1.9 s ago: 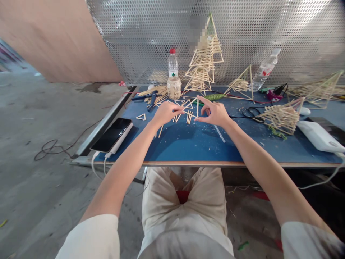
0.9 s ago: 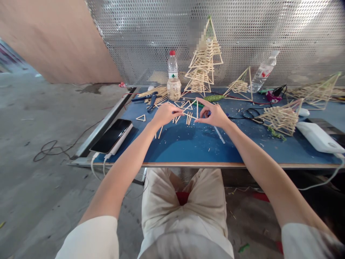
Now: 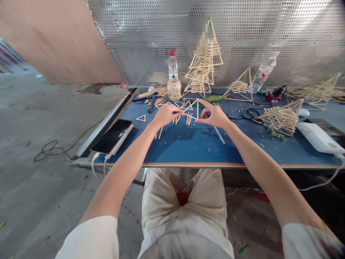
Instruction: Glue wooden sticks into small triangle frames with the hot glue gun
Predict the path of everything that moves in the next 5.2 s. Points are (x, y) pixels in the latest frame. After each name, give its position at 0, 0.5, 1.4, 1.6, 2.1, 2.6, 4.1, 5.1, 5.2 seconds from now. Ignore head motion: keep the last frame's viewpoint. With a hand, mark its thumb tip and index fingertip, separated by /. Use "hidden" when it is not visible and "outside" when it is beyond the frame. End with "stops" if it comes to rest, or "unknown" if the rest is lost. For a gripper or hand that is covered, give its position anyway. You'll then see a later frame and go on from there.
wooden stick triangle frame: (192, 110) (193, 110) (193, 120) (193, 120) (193, 120) (193, 120) (193, 120) (157, 103) (155, 104)
left hand: (185, 114)/(184, 114) (185, 111)/(185, 112) (187, 117)/(186, 118) (187, 117)/(185, 119) (187, 116)/(186, 118) (187, 116)/(185, 118) (187, 115)/(185, 119) (151, 101)/(151, 105) (149, 103)/(148, 106)
right hand: (195, 122)/(195, 99) (195, 119)/(197, 96) (202, 118)/(202, 119) (201, 117)/(202, 120) (201, 118)/(202, 119) (201, 117)/(202, 119) (200, 117)/(202, 119) (202, 113)/(201, 115) (202, 113)/(201, 115)

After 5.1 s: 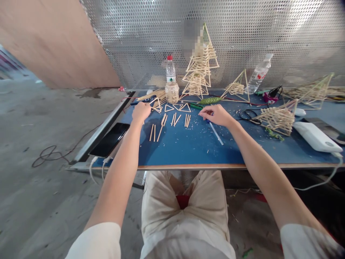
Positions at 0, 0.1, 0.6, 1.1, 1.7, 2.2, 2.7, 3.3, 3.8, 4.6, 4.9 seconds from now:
blue hot glue gun: (209, 117) (209, 117) (209, 117) (209, 117) (209, 117) (209, 117) (209, 117) (210, 118) (210, 101) (211, 102) (211, 105)
short wooden stick: (163, 119) (163, 119) (163, 119) (166, 114) (185, 112) (190, 124) (191, 122) (188, 118) (188, 121) stops
short wooden stick: (165, 120) (165, 120) (165, 120) (167, 114) (188, 115) (193, 126) (195, 126) (192, 121) (191, 123) (197, 130) (197, 130)
short wooden stick: (160, 133) (160, 133) (160, 133) (173, 126) (189, 118) (193, 126) (195, 125) (192, 121) (192, 122) (206, 131) (206, 131)
left hand: (149, 104)/(150, 108) (147, 106)/(146, 109) (169, 119)/(162, 122) (166, 118)/(163, 122) (189, 118)/(184, 123) (195, 127)/(191, 131) (194, 129)/(191, 131) (196, 124)/(191, 125) (194, 124)/(191, 125) (194, 119)/(195, 120) (194, 120)/(196, 124)
right hand: (200, 115)/(199, 116) (200, 115)/(199, 117) (211, 116)/(207, 111) (213, 121)/(212, 115) (214, 120)/(211, 115) (192, 119)/(188, 119) (202, 106)/(199, 108) (215, 123)/(209, 118) (207, 110)/(209, 108) (210, 103)/(211, 114) (210, 105)/(212, 117)

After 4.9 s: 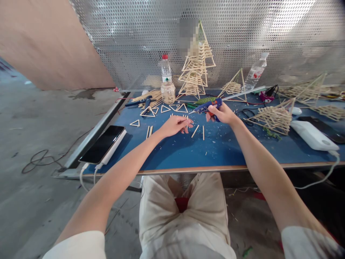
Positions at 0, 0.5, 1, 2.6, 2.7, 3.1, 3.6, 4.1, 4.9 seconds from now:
blue hot glue gun: (208, 106) (207, 107) (207, 107) (207, 108) (210, 102) (213, 108) stops
short wooden stick: (195, 131) (195, 131) (195, 131) (195, 131) (195, 131) (195, 131) (195, 131) (198, 113) (196, 124)
left hand: (192, 121)/(193, 125) (192, 121)/(193, 125) (192, 121)/(193, 125) (192, 121)/(193, 126) (192, 121)/(193, 126) (189, 115)/(187, 121) (188, 114)/(186, 121) (189, 116)/(186, 120) (192, 125)/(190, 126)
right hand: (207, 105)/(209, 118) (206, 107)/(211, 119) (205, 107)/(212, 121) (204, 108)/(212, 118) (205, 104)/(212, 113) (215, 115)/(217, 108) (195, 132)/(196, 131) (198, 116)/(197, 115) (194, 123)/(194, 126)

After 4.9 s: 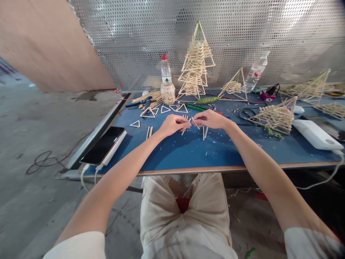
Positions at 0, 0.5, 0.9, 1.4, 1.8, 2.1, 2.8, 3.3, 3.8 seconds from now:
left hand: (192, 125)/(190, 127) (193, 125)/(190, 127) (193, 125)/(190, 127) (193, 125)/(190, 127) (193, 126)/(189, 126) (190, 124)/(191, 118) stops

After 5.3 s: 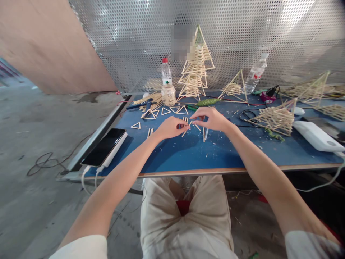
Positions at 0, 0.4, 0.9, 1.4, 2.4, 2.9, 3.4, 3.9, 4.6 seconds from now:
short wooden stick: (187, 130) (186, 130) (186, 130) (187, 130) (186, 119) (185, 121) (184, 121) (184, 121) (183, 126)
short wooden stick: (197, 127) (196, 127) (197, 127) (197, 128) (194, 121) (190, 125) (189, 125) (190, 124) (191, 126)
left hand: (190, 127)/(188, 131) (190, 127)/(188, 131) (190, 127)/(188, 131) (190, 127)/(189, 130) (191, 123)/(188, 118) (192, 122)/(185, 130) (193, 120)/(185, 129) (195, 122)/(191, 126) (194, 123)/(190, 125)
right hand: (193, 122)/(190, 121) (194, 122)/(189, 124) (194, 122)/(189, 123) (192, 124)/(189, 123) (192, 112)/(191, 112) (186, 117)/(185, 119) (186, 118)/(184, 118) (187, 117)/(186, 119) (187, 121)/(184, 121)

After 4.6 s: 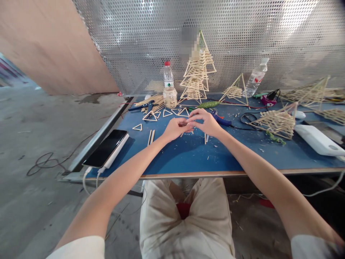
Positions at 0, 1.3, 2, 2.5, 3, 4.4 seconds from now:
right hand: (188, 123)/(186, 123) (201, 111)/(201, 112) (198, 115)/(197, 116) (198, 116)/(197, 118) (197, 120)/(198, 122) (192, 129)/(193, 132)

